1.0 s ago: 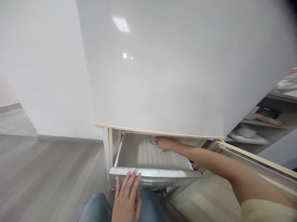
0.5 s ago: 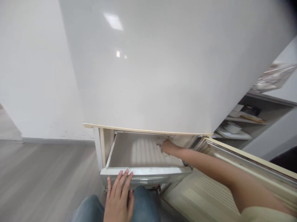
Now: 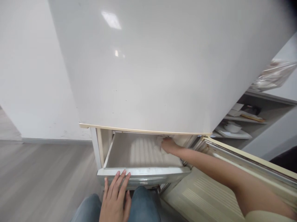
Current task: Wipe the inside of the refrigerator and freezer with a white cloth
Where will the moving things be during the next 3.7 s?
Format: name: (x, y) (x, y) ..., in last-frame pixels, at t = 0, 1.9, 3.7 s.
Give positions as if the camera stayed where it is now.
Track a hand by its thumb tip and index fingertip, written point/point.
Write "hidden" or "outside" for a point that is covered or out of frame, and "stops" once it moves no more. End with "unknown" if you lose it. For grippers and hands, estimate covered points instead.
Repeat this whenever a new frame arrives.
white cloth: (161, 143) hidden (146, 139)

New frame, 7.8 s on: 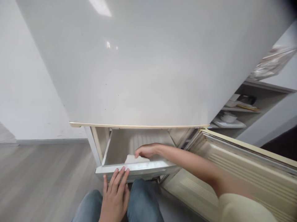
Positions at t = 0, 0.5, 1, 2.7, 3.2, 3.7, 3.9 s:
white cloth: (135, 159) (165, 156) hidden (198, 176) (186, 168) (177, 163) (170, 152)
clear plastic freezer drawer: (138, 155) (138, 155) (138, 155) (139, 155) (138, 153) (138, 155) (137, 149)
left hand: (124, 185)/(128, 171) (125, 185)/(128, 170) (124, 186)/(128, 171) (110, 169)/(101, 165) (111, 164)/(97, 159) unknown
right hand: (136, 157)/(133, 162) (166, 156)/(171, 157) unknown

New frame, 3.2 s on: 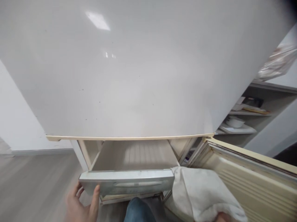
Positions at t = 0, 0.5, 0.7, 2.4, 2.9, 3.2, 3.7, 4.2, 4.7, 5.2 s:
white cloth: (191, 188) (180, 179) (171, 166) (177, 170) (167, 157) (153, 156) (120, 160) (144, 159) (156, 157) (123, 161)
clear plastic freezer drawer: (132, 169) (134, 170) (132, 163) (134, 152) stops

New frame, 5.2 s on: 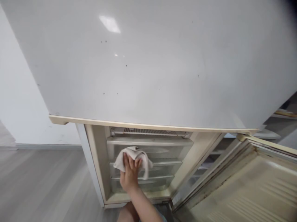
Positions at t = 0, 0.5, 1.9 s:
white cloth: (133, 160) (135, 167) (144, 145)
right hand: (123, 167)/(124, 153) (132, 177)/(126, 166) (134, 154)/(133, 139)

